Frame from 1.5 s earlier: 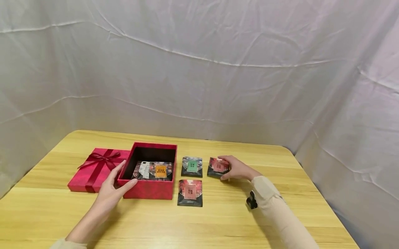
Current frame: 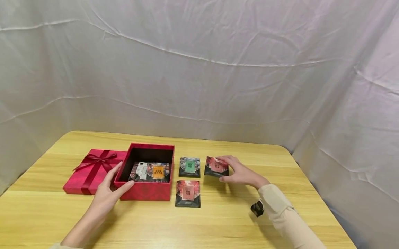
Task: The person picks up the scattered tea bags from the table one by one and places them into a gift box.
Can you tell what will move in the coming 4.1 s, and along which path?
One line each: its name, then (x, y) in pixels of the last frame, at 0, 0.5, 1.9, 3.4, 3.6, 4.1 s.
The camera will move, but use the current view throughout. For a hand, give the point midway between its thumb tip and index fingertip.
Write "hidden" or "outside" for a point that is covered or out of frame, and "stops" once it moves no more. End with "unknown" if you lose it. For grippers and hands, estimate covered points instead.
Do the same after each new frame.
red and black tea bag packet: (216, 166) (215, 165) (200, 161) (184, 156) (181, 156) (175, 155)
right hand: (219, 168) (217, 167) (203, 162) (186, 157) (184, 156) (177, 155)

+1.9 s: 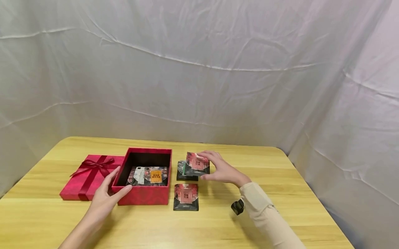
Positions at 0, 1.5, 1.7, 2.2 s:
red and black tea bag packet: (198, 163) (181, 159) (178, 159) (172, 158)
right hand: (200, 165) (184, 160) (181, 159) (175, 158)

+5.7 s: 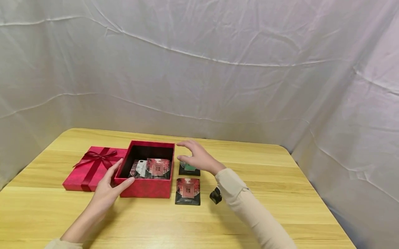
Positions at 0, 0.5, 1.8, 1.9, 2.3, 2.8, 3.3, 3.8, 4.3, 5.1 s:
red and black tea bag packet: (188, 191) (188, 191) (188, 191) (188, 191) (188, 192) (190, 192) (191, 188) (193, 186) (194, 182) (194, 175)
right hand: (178, 151) (187, 161) (193, 193) (193, 193) (193, 192) (194, 193) (196, 190) (198, 187) (198, 183) (198, 176)

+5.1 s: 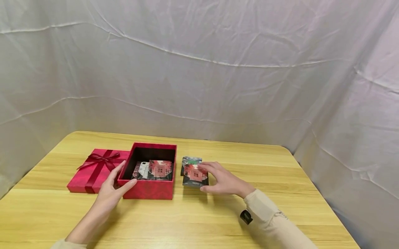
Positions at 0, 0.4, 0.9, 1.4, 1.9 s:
red and black tea bag packet: (196, 176) (196, 173) (193, 168) (189, 163) (182, 161)

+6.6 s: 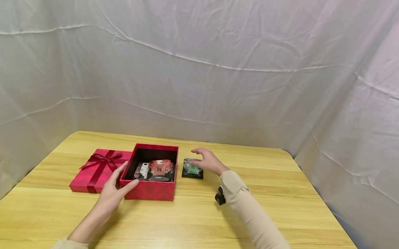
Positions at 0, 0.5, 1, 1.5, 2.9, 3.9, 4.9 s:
green and black tea bag packet: (193, 169) (193, 169) (193, 168) (193, 168) (198, 168) (201, 170) (194, 164)
right hand: (191, 156) (196, 165) (197, 168) (196, 169) (201, 169) (204, 171) (197, 164)

